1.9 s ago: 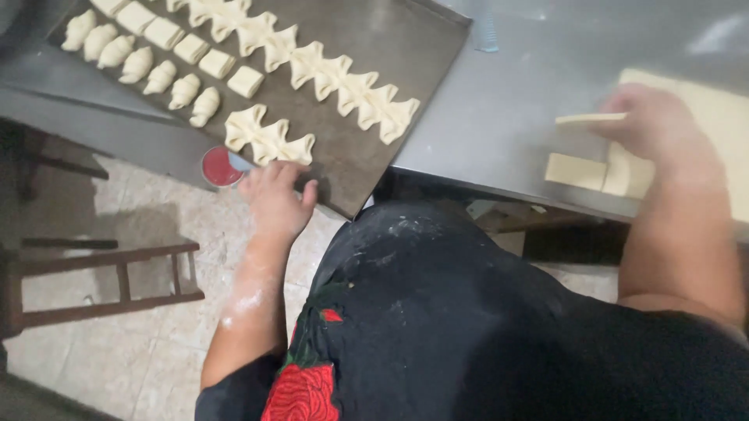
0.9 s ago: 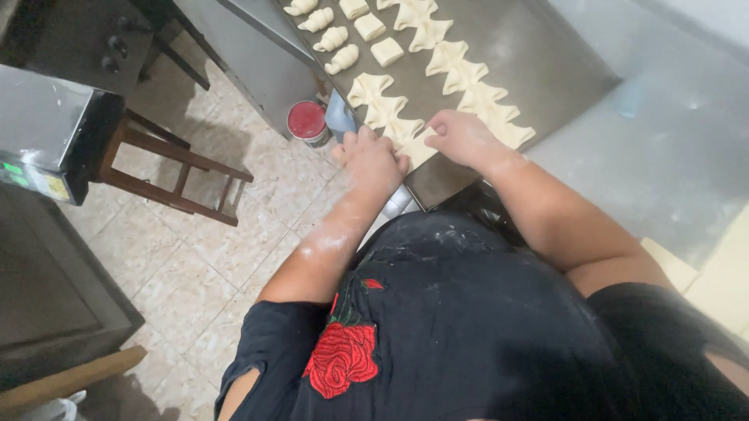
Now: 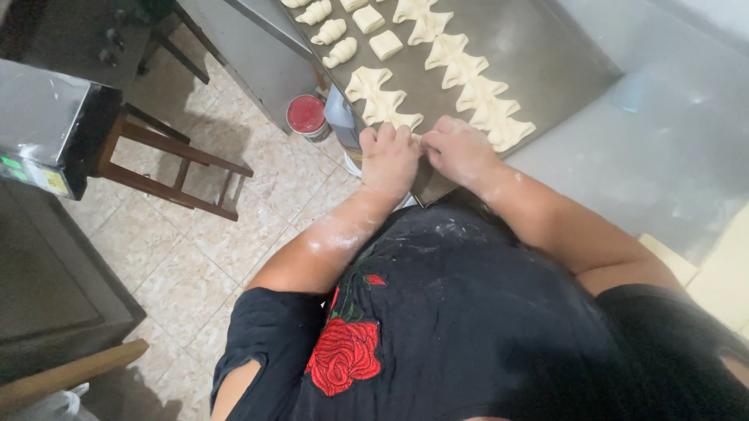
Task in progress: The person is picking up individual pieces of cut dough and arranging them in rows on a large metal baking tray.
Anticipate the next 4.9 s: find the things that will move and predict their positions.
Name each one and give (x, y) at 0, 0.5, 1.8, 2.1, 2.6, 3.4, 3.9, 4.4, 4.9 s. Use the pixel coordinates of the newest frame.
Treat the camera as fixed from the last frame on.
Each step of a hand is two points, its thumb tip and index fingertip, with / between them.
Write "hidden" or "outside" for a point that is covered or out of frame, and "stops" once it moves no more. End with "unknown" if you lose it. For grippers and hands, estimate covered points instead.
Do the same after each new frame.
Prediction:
cut piece of pale dough: (668, 258) (668, 258) (668, 258) (672, 257) (562, 189) (429, 170) stops
left hand: (421, 142)/(408, 152) (428, 176)/(411, 172) (410, 175)/(407, 153) (412, 170)/(418, 157) (447, 181)/(458, 153) (416, 173)/(400, 173) (416, 175)/(398, 174) (427, 181)/(420, 177) (431, 192)/(421, 189)
right hand: (431, 150)/(434, 148) (433, 176)/(420, 153) (662, 243)/(664, 233) (677, 276)/(682, 256) (566, 198)/(573, 186) (441, 165)/(448, 135) (438, 157)/(442, 148) (442, 168)/(439, 161) (437, 195)/(444, 177)

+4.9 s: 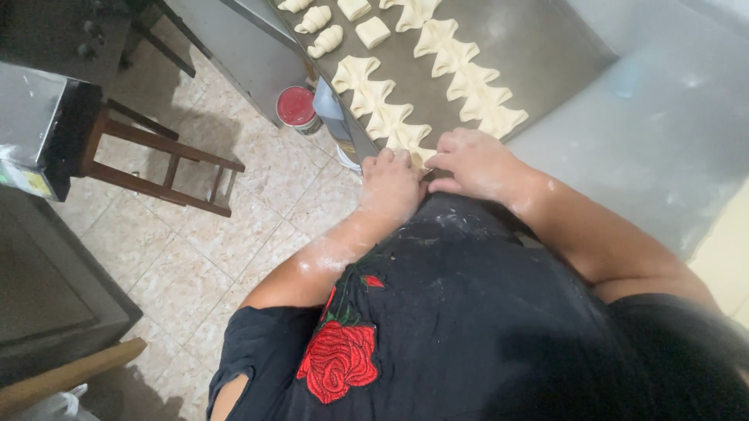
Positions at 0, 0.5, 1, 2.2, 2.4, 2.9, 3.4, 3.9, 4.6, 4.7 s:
large dark metal baking tray: (445, 49) (445, 49) (445, 49) (423, 3) outside (401, 21) (421, 33) (444, 69) (397, 40) (405, 36)
cut piece of pale dough: (423, 159) (426, 159) (424, 157) (468, 183) stops
left hand: (424, 184)/(414, 181) (422, 196)/(419, 177) (420, 185)/(418, 178) (384, 189)/(374, 176) (384, 191)/(379, 172) (402, 187)/(386, 173) (406, 185)/(392, 171) (389, 187)/(380, 157) (439, 202)/(412, 186) (440, 204)/(414, 194)
right hand: (430, 187)/(437, 167) (439, 180)/(429, 170) (434, 183)/(428, 171) (434, 185)/(431, 167) (428, 184)/(431, 168) (433, 191)/(433, 182) (573, 104)/(579, 81) (579, 114)/(577, 106) (726, 170)/(735, 165) outside

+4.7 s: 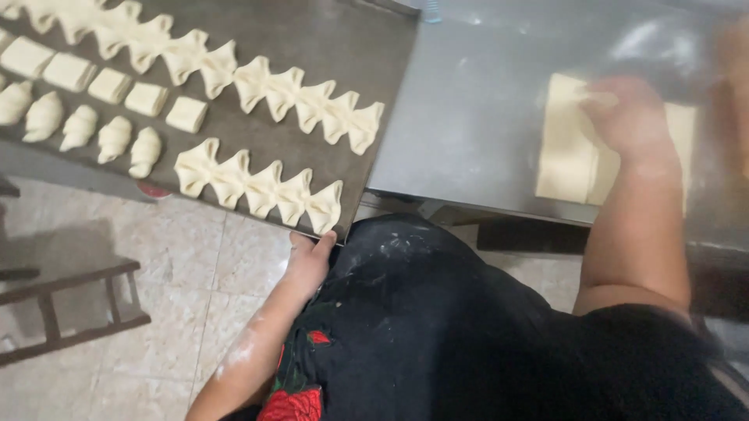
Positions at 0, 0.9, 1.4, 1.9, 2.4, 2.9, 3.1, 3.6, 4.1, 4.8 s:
large dark metal baking tray: (205, 88) (196, 91) (210, 76) (210, 76) (210, 76) (210, 76) (210, 76) (210, 76) (210, 76) (219, 75)
cut piece of pale dough: (573, 91) (573, 91) (508, 217) (372, 225) (348, 182) (420, 81) (414, 87) (412, 92) (422, 99) (422, 99)
left hand: (329, 233)/(305, 232) (359, 263)/(334, 256) (379, 271)/(379, 254) (362, 206)/(364, 200) (358, 167)/(382, 164) (419, 52)/(428, 60) (415, 61)/(431, 58) (413, 56)/(416, 73) (267, 19)/outside outside
right hand: (585, 101)/(590, 92) (581, 211)/(592, 216) (520, 218)/(530, 218) (387, 258)/(413, 221) (346, 210)/(349, 205) (420, 100)/(422, 100) (413, 107)/(415, 103) (412, 93)/(411, 107) (399, 216)/(419, 205) (383, 247)/(407, 210)

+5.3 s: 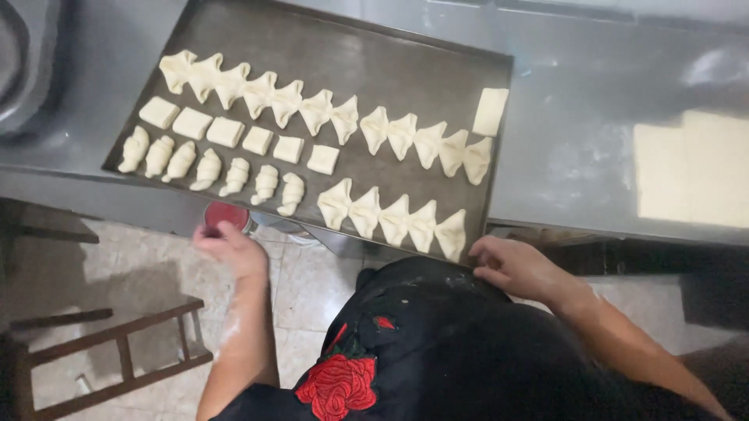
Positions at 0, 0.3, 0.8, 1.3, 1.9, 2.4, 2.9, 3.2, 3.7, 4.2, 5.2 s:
large dark metal baking tray: (322, 123) (335, 142) (358, 152) (340, 162) (303, 188) (288, 203) (324, 229) (350, 203) (373, 120) (363, 97) (302, 78)
cut piece of pale dough: (490, 111) (490, 111) (490, 111) (490, 111) (490, 111) (490, 111) (490, 111) (490, 111) (490, 111) (490, 111) (213, 111)
left hand: (222, 224)/(200, 228) (419, 265)/(420, 264) (438, 280)/(429, 274) (355, 329)/(355, 325) (228, 373)/(233, 374) (180, 358)/(192, 344) (281, 409)/(227, 379) (226, 357)/(179, 333) (175, 198)/(139, 190) (175, 128)/(154, 124) (181, 130)/(167, 123)
right hand: (473, 269)/(472, 255) (508, 209)/(502, 190) (522, 215)/(513, 206) (519, 193)/(529, 147) (435, 191)/(416, 158) (386, 245)/(387, 216) (364, 324)/(382, 296) (414, 258)/(410, 252) (412, 228)/(415, 221) (399, 208)/(404, 203) (177, 91)/(185, 84)

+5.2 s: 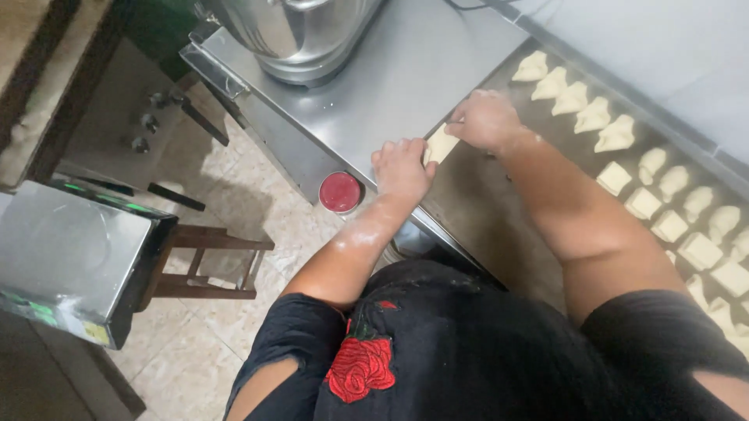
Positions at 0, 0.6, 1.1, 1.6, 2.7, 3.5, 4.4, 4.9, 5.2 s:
cut piece of pale dough: outside outside outside outside outside outside outside (701, 327) (542, 269)
left hand: (433, 165)/(423, 150) (428, 161)/(424, 155) (434, 157)/(433, 160) (437, 160)/(438, 157) (443, 170)/(443, 161) (460, 199)/(462, 173) (515, 262)/(514, 257) (508, 282)/(513, 263) (510, 288)/(517, 261)
right hand: (447, 127)/(454, 122) (449, 136)/(446, 129) (449, 137)/(450, 132) (450, 146)/(451, 143) (451, 176)/(447, 160) outside outside (726, 329)/(744, 316) (568, 273)/(569, 255)

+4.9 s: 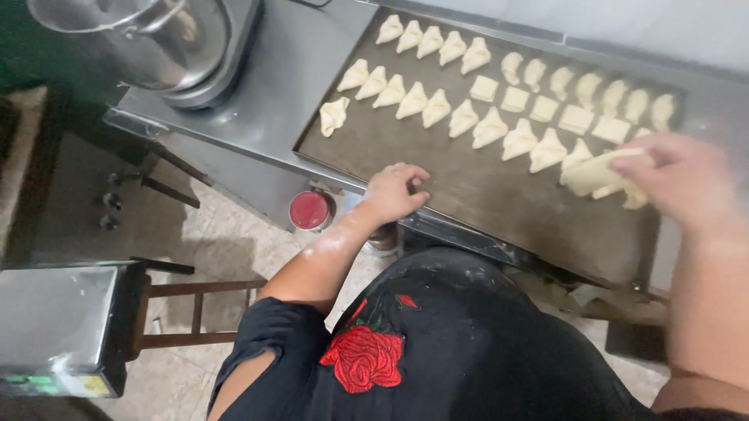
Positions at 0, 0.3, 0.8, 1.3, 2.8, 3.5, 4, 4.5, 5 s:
cut piece of pale dough: (603, 171) (428, 164) (357, 119) (347, 113) (358, 111) (355, 112) (359, 125) stops
left hand: (425, 195)/(425, 178) (415, 191)/(417, 169) (353, 133)/(345, 144) (346, 130)/(335, 135) (367, 145)/(361, 131) (358, 146)/(360, 130) (360, 144)/(358, 130) (351, 149)/(356, 130) (413, 179)/(406, 160)
right hand: (616, 160)/(627, 144) (444, 152)/(443, 139) (371, 105)/(374, 101) (356, 97)/(357, 98) (379, 137)/(368, 124) (374, 134)/(368, 126) (511, 210)/(502, 203) (736, 280)/(723, 271) outside

